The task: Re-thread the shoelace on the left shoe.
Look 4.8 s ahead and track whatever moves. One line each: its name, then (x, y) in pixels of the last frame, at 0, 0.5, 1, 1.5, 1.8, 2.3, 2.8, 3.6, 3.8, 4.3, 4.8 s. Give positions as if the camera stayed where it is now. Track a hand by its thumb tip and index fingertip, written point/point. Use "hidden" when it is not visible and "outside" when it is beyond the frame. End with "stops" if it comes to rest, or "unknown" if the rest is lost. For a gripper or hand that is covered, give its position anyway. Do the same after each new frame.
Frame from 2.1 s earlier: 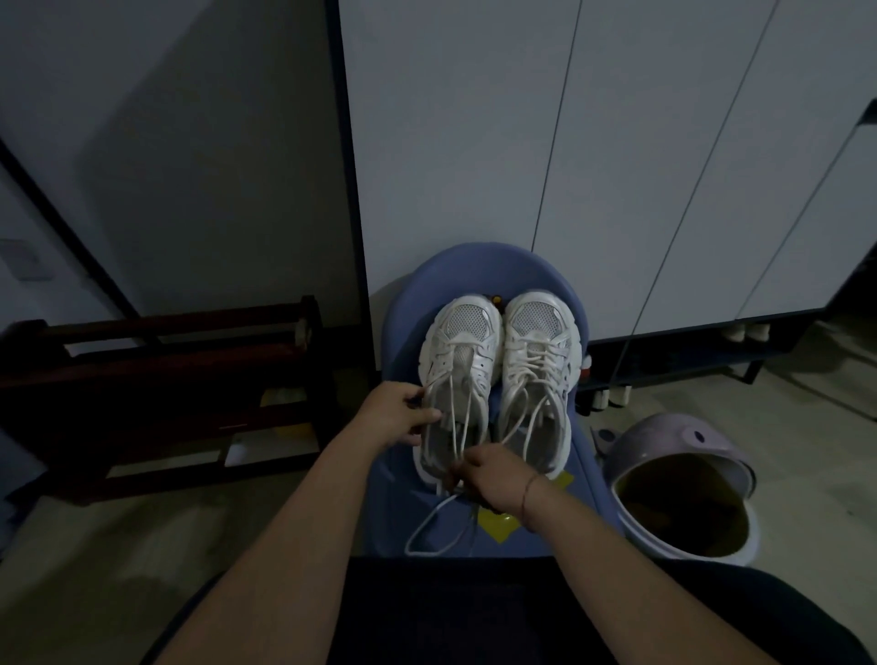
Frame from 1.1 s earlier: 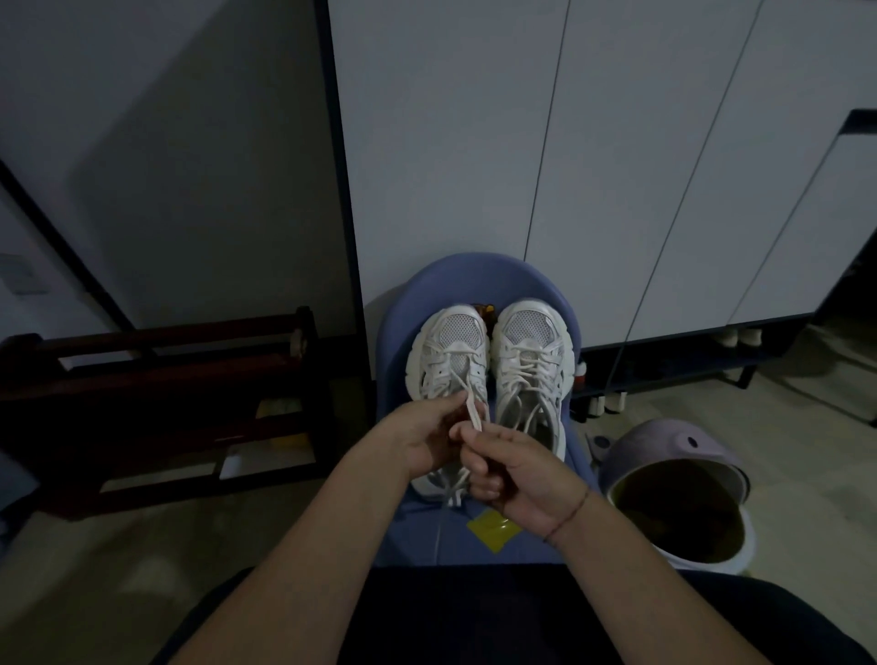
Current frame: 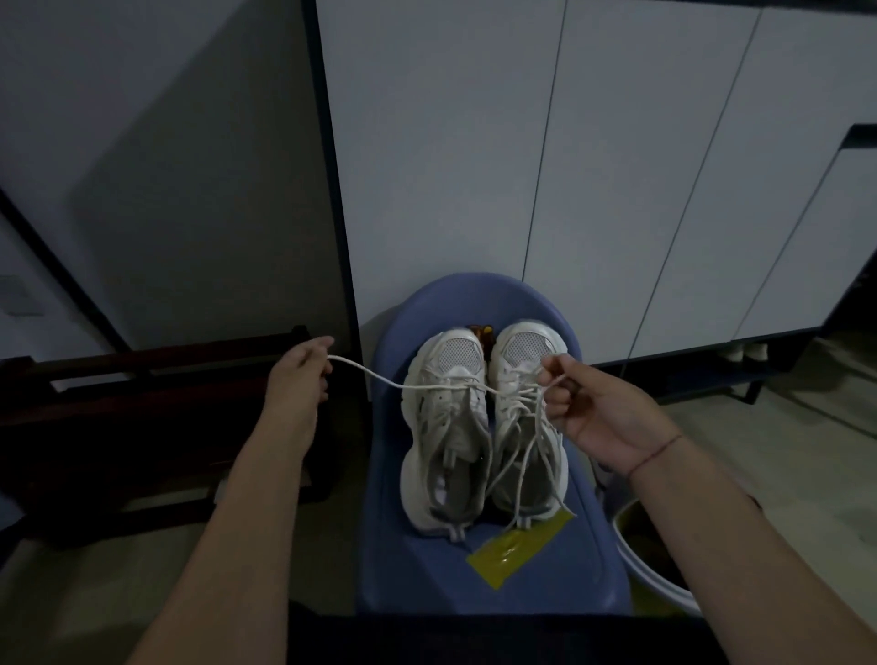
white sneaker: (447, 429) (450, 410) (454, 417) (453, 418) (454, 419) (455, 417) (451, 414) (456, 403) stops
white shoelace: (452, 387) (508, 384) (488, 397) (498, 390) (502, 385) (498, 382) (478, 383) (475, 376) (475, 374) (477, 372) (464, 373)
left hand: (316, 349)/(331, 338) (499, 413)/(507, 424) (483, 395)/(491, 415) (477, 393)/(479, 409) (486, 401)/(491, 408) (488, 393)/(475, 412) (466, 380)/(469, 397) (471, 387)/(479, 392) (472, 384)/(476, 385) (470, 383)/(477, 383) (472, 391)/(480, 380)
right hand: (554, 356)/(540, 363) (549, 335)/(532, 328) (501, 384)/(488, 388) (524, 379)/(511, 383) (529, 371)/(516, 374) (511, 386)/(500, 375) (494, 376)/(485, 380) (499, 373)/(495, 379) (495, 372)/(491, 385) (499, 376)/(496, 383) (482, 381)/(481, 386)

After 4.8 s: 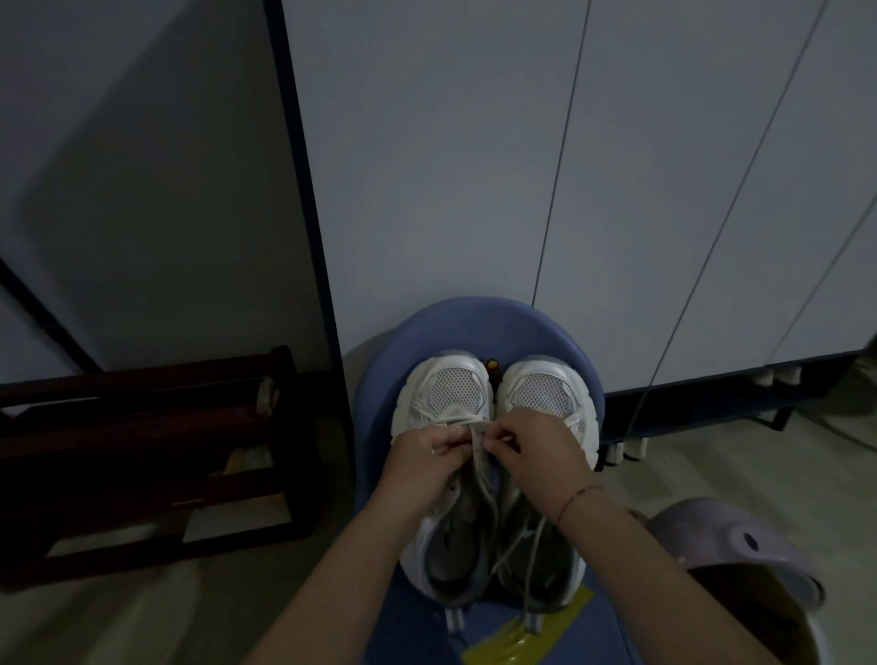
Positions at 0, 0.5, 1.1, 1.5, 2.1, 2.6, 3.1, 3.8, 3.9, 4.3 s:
white shoelace: (463, 422) (467, 422) (480, 431) (460, 469) (483, 425) (472, 455) (485, 451) (479, 458) (483, 454) (483, 473)
left hand: (473, 445)/(482, 431) (477, 448)/(493, 438) (464, 450)/(473, 450) (424, 578)/(425, 585) (479, 447)/(478, 443) (466, 554)/(466, 560) (486, 460)/(491, 467) (472, 454)/(478, 461) (480, 457)/(484, 479) (481, 559)/(478, 566)
right hand: (485, 434)/(484, 439) (488, 437)/(483, 435) (491, 457)/(492, 465) (491, 456)/(492, 463) (492, 459)/(493, 459) (492, 459)/(492, 454) (487, 463)/(483, 459) (496, 460)/(502, 465) stops

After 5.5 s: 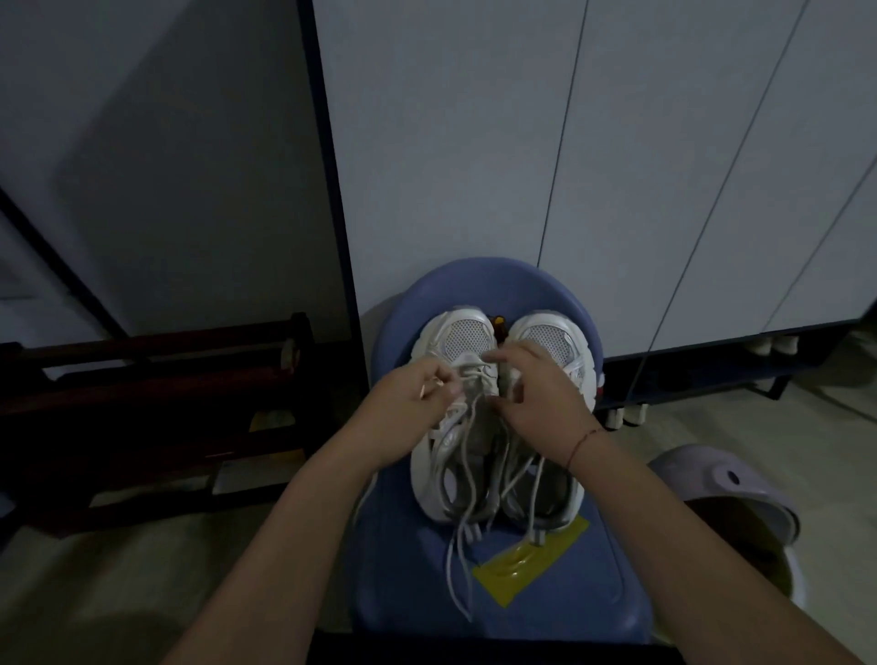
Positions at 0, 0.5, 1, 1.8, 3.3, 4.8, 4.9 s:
white shoelace: (469, 398) (476, 371) (479, 372) (475, 360) (473, 364) (454, 387) (451, 395)
left hand: (457, 385)/(459, 395) (415, 374)/(425, 398) (434, 377)/(445, 402) (413, 369)/(423, 367) (447, 394)/(445, 399) (438, 393)/(446, 386) (437, 391)/(443, 386)
right hand: (487, 390)/(479, 356) (545, 344)/(534, 356) (521, 344)/(525, 355) (503, 360)/(497, 381) (452, 396)/(442, 394) (449, 401)/(449, 419) (451, 423)/(457, 439)

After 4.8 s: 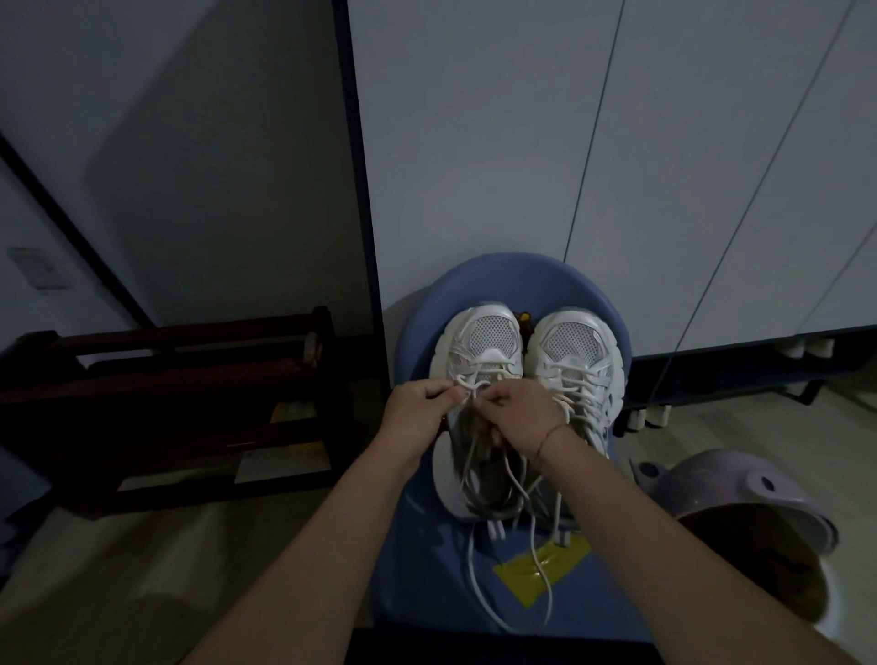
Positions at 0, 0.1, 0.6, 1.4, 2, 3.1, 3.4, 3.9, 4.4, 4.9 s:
white shoelace: (480, 384) (477, 392) (480, 410) (479, 425) (479, 388) (530, 396) (533, 390) (536, 390) (529, 394) (525, 387)
left hand: (463, 389)/(471, 382) (462, 387)/(468, 383) (463, 387)/(471, 384) (467, 386)/(474, 381) (467, 389)/(476, 384) (519, 403)/(542, 431) (518, 402)/(540, 430) (517, 399)/(540, 427) (518, 400)/(536, 429) (524, 410)/(535, 416)
right hand: (474, 397)/(475, 415) (477, 420)/(483, 436) (476, 418)/(474, 427) (492, 512)/(500, 513) (471, 401)/(470, 425) (577, 371)/(567, 377) (562, 379)/(547, 389) (599, 354)/(588, 358) (567, 375)/(554, 379) (533, 391)/(525, 396)

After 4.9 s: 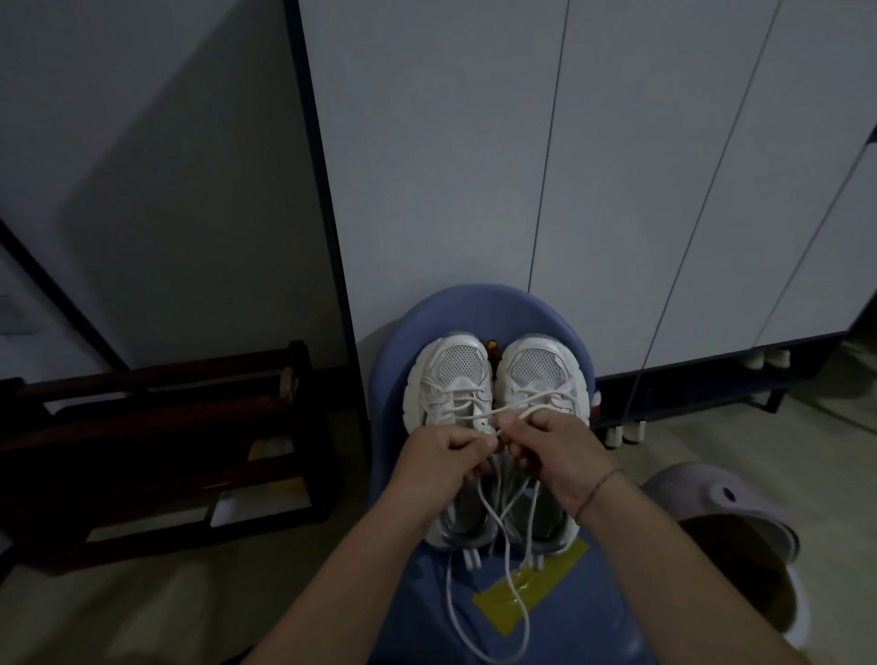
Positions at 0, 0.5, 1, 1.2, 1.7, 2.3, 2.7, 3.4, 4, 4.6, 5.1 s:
white shoelace: (491, 414) (487, 413) (481, 406) (483, 405) (482, 404) (479, 429) (483, 412) (481, 428) (488, 430) (485, 437) (486, 457)
left hand: (491, 436)/(502, 441) (481, 418)/(486, 424) (487, 432)/(492, 422) (482, 438)/(498, 427) (473, 432)/(489, 423) (469, 509)/(469, 516) (477, 424)/(479, 422) (494, 482)/(487, 497) (506, 476)/(498, 485) (476, 423)/(480, 424) (494, 443)/(495, 456)
right hand: (498, 417)/(490, 423) (502, 413)/(502, 414) (494, 415)/(495, 409) (488, 418)/(494, 408) (491, 413)/(492, 419) (495, 440)/(493, 407) (496, 438)/(497, 401) stops

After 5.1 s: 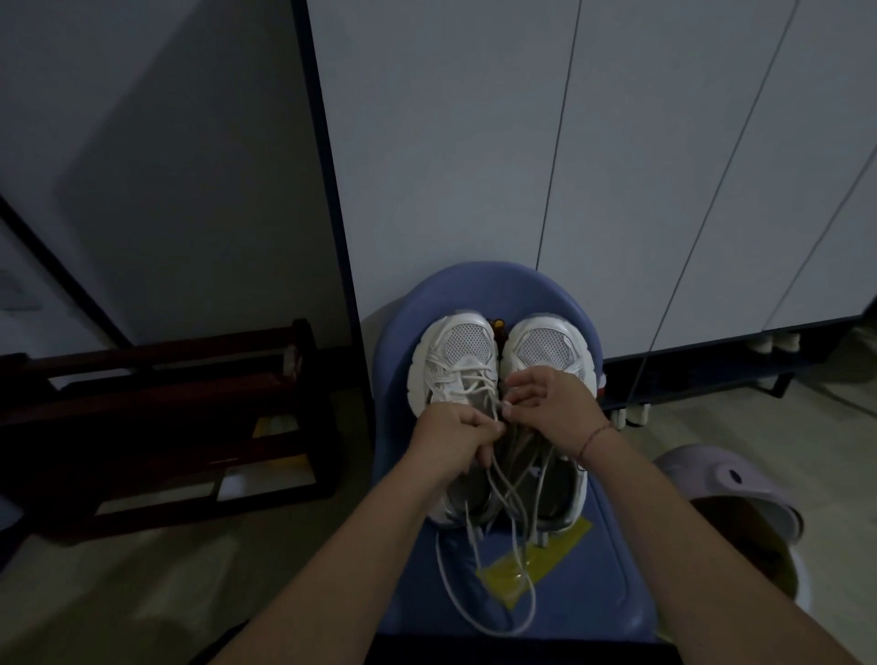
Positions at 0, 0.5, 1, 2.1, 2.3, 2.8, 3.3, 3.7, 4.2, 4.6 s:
white shoelace: (491, 436) (503, 439) (504, 413) (478, 406) (473, 397) (462, 365) (466, 361) (468, 359) (469, 363) (458, 393)
left hand: (499, 422)/(500, 435) (507, 404)/(516, 408) (500, 443)/(510, 450) (443, 370)/(449, 407) (445, 373)/(457, 408) (413, 379)/(426, 384) (445, 389)/(445, 395) (437, 383)/(440, 386) (471, 410)/(449, 402) (444, 403)/(449, 397)
right hand: (502, 411)/(504, 386) (503, 418)/(488, 429) (547, 412)/(546, 434) (501, 364)/(489, 324) (477, 375)/(478, 387) (477, 383)/(475, 398) (469, 409)/(444, 401) (468, 408)/(443, 400) (462, 405)/(450, 410) (462, 466)/(468, 480)

